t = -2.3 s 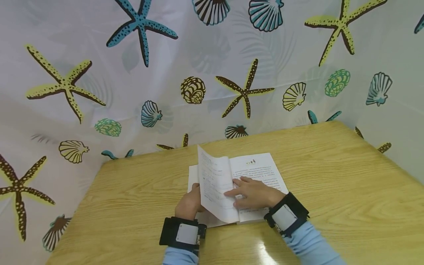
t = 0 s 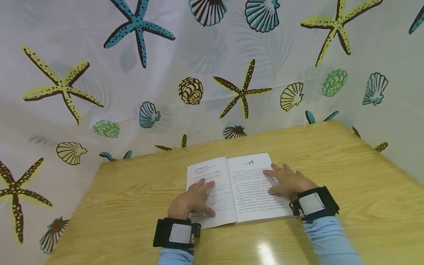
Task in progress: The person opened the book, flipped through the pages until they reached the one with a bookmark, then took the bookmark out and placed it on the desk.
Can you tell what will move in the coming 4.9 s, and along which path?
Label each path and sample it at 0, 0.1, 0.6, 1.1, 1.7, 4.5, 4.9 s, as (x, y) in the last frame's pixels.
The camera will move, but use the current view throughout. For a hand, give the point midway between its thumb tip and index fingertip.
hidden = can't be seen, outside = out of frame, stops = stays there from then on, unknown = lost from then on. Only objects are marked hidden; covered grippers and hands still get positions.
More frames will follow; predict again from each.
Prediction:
right hand: (265, 179) (266, 179) (270, 177) (272, 179) (275, 177) (231, 201) (231, 201)

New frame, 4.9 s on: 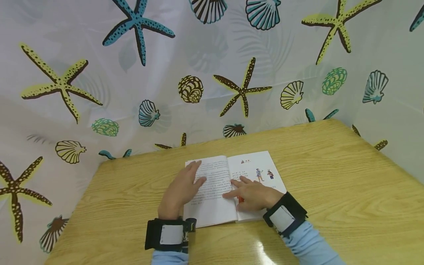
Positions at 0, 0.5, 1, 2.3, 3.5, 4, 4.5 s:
left hand: (205, 169) (219, 195) stops
right hand: (231, 200) (231, 199) (250, 185) (274, 173) (243, 177) (231, 193) (231, 193)

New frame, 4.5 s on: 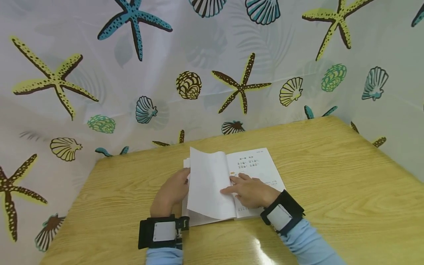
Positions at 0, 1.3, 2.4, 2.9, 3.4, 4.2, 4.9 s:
left hand: (196, 174) (220, 190) unknown
right hand: (230, 190) (239, 183) (273, 173) (277, 179) (271, 167) (240, 173) unknown

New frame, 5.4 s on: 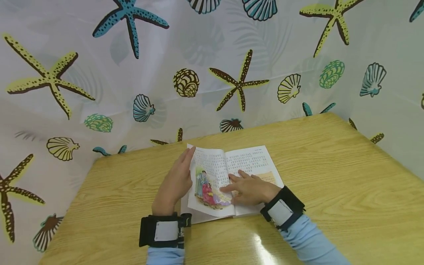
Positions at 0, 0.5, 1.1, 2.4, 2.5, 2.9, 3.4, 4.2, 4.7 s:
left hand: (195, 158) (206, 166) (216, 189) stops

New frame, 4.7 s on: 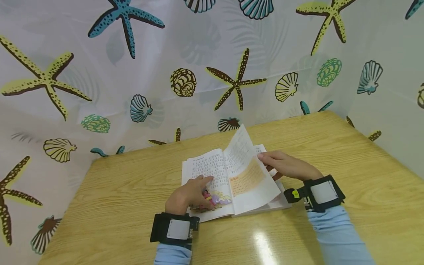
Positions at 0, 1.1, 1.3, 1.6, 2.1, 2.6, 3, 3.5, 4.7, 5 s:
right hand: (254, 159) (227, 191) (225, 192) (225, 192) (225, 192) (229, 188) (248, 180) (264, 173) (268, 171) (266, 169)

